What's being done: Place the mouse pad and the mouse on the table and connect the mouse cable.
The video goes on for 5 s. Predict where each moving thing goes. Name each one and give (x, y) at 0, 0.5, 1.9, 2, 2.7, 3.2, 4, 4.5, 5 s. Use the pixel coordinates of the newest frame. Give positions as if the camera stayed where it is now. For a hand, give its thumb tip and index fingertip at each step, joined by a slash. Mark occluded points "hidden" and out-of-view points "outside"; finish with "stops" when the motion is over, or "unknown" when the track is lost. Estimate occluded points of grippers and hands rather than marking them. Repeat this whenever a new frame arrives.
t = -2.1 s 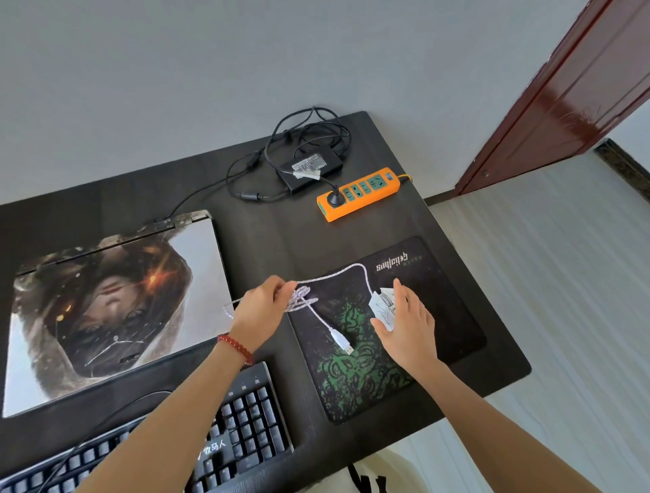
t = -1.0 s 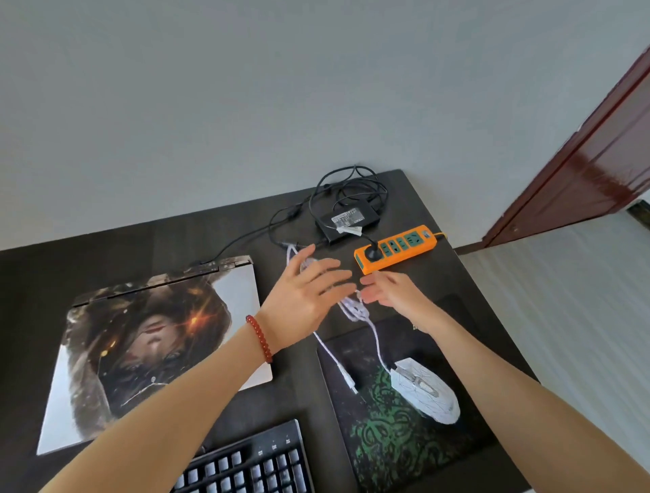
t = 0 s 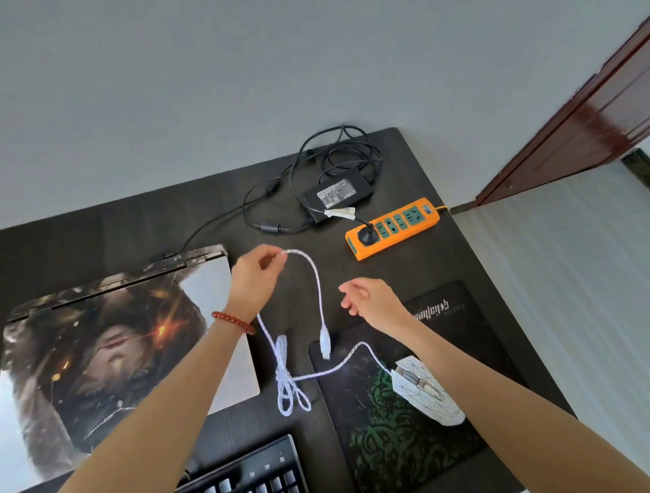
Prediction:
white braided mouse cable: (285, 376) (280, 266) (301, 256) (299, 258) (295, 262) (299, 257) stops
left hand: (282, 254)/(285, 257) (263, 181)/(267, 174) (224, 321)/(211, 299) stops
right hand: (346, 285)/(339, 291) (303, 123)/(280, 136) (268, 299)/(268, 298) (264, 303)/(264, 303) (263, 312)/(263, 311) (256, 300)/(255, 301) (258, 297)/(261, 300) (258, 296)/(259, 299) (260, 307)/(264, 307)

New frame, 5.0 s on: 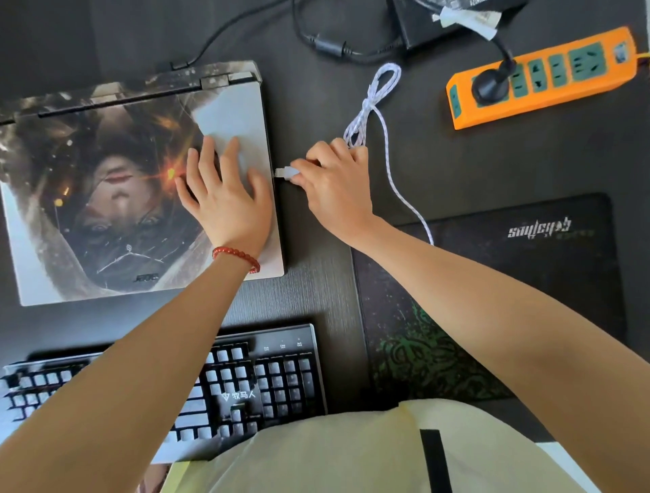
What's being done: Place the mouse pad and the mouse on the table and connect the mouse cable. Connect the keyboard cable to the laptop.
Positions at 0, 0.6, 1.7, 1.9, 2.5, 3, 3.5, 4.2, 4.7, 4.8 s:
white computer mouse: (497, 300) (497, 300) (497, 300) (497, 300) (490, 311) (485, 319) (492, 303) (469, 317) stops
left hand: (247, 175)/(233, 145) (247, 173)/(232, 144) (247, 173)/(233, 145) (247, 174)/(234, 147) (251, 179)/(237, 145) (386, 277)/(389, 233) (396, 300)/(394, 252) (46, 430)/(12, 405) (30, 428)/(18, 397) (36, 418)/(33, 387)
right hand: (299, 173)/(304, 174) (298, 165)/(297, 167) (300, 162)/(288, 155) (297, 164)/(285, 157) (343, 196)/(324, 168) (464, 328)/(472, 280) (462, 309)/(514, 272) (92, 429)/(75, 404) (95, 448)/(34, 404) (98, 440)/(40, 398)

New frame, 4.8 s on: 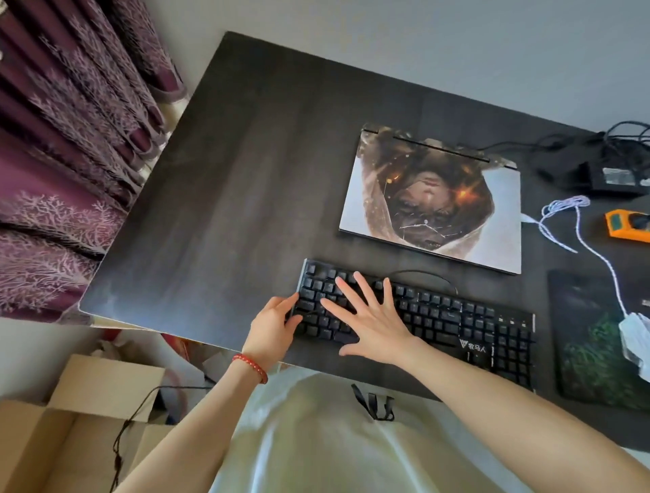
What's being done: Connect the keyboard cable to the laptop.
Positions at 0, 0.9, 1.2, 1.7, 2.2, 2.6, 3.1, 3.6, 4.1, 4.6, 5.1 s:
black keyboard cable: (168, 387) (271, 214) (282, 166) (321, 107) (316, 76) outside (318, 123) (290, 32) outside (204, 67) (224, 100)
left hand: (297, 313)/(295, 290) (251, 230)/(261, 231) (232, 198)/(246, 206) (278, 124)/(289, 132) (249, 75)/(268, 89) outside outside outside outside (268, 95)/(279, 86) (317, 227)/(330, 226)
right hand: (339, 350)/(324, 295) (310, 212)/(300, 175) (389, 143)/(381, 121) (398, 76)/(392, 74) (405, 38)/(399, 10) outside (385, 135)/(366, 132) (326, 37)/(310, 41) outside/(326, 26) (357, 86)/(352, 86) (376, 182)/(365, 179)

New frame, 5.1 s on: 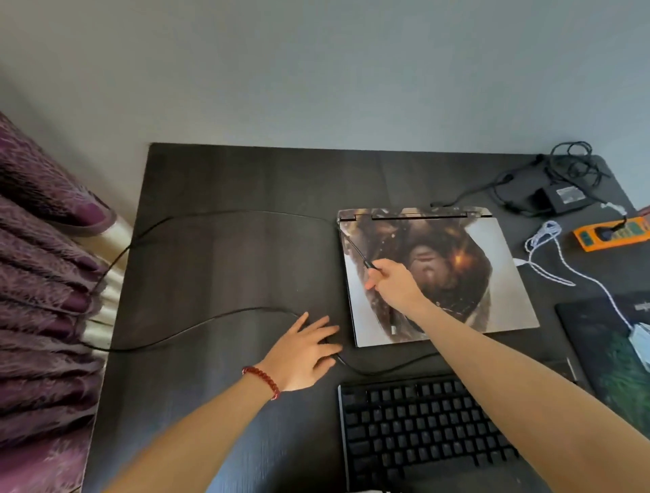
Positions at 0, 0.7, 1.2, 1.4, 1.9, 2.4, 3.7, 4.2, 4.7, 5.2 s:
black keyboard cable: (168, 219) (157, 230) (166, 241) (160, 266) (166, 274) (170, 276) (171, 280) (171, 279) (172, 274) (173, 254)
left hand: (332, 354)/(342, 341) (288, 247)/(288, 254) (313, 258)/(318, 248) (304, 269)/(319, 252) (330, 268)/(332, 256) (328, 269)/(330, 261) (333, 288)/(336, 277) (329, 278)/(329, 271) (330, 281)/(329, 265) (325, 279)/(330, 279)
right hand: (376, 279)/(366, 282) (351, 266)/(340, 266) (346, 254)/(342, 234) (363, 261)/(359, 238) (360, 265)/(358, 240) stops

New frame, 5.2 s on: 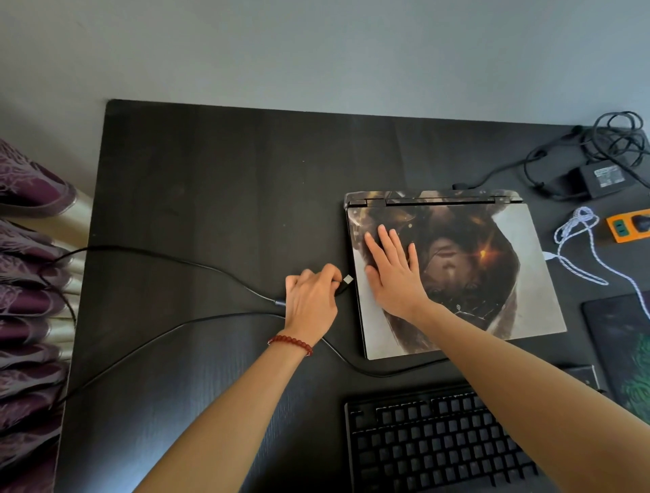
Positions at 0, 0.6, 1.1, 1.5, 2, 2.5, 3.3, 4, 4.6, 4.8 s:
black keyboard cable: (142, 251) (143, 241) (147, 236) (144, 236) (145, 235) (142, 233) (153, 232) (148, 233) (147, 222) (150, 222)
left hand: (330, 278)/(336, 278) (337, 292)/(339, 279) (337, 295)/(342, 280) (336, 296)/(342, 282) (337, 296)/(339, 280) (339, 289)/(343, 278) (338, 291)/(340, 280) (339, 291)/(343, 280) (333, 274)/(336, 276) (332, 275)/(338, 278)
right hand: (369, 263)/(369, 231) (369, 262)/(369, 232) (369, 263)/(369, 232) (407, 263)/(411, 234) (416, 265)/(422, 238) stops

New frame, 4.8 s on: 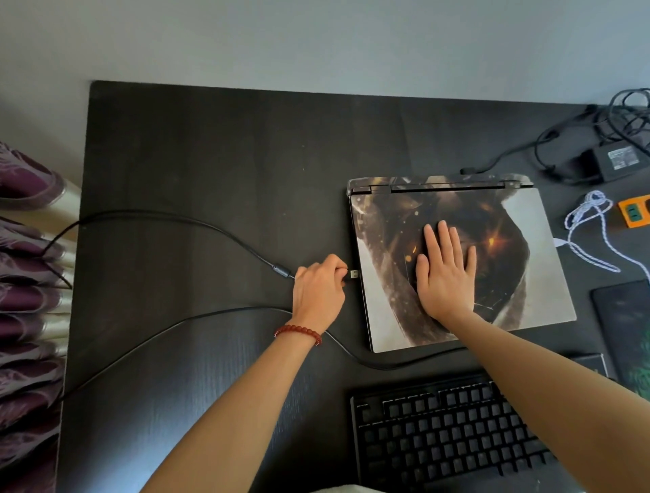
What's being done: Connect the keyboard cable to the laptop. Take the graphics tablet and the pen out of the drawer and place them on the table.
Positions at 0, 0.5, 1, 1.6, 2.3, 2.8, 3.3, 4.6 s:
black keyboard cable: (142, 213) (139, 217) (146, 215) (155, 220) hidden hidden hidden hidden
left hand: (335, 266)/(341, 269) (346, 271)/(347, 270) (343, 283)/(346, 271) (353, 279)/(355, 267) outside unknown
right hand: (423, 255)/(429, 227) (423, 254)/(429, 226) (423, 254)/(429, 226) (421, 255)/(429, 226) outside unknown

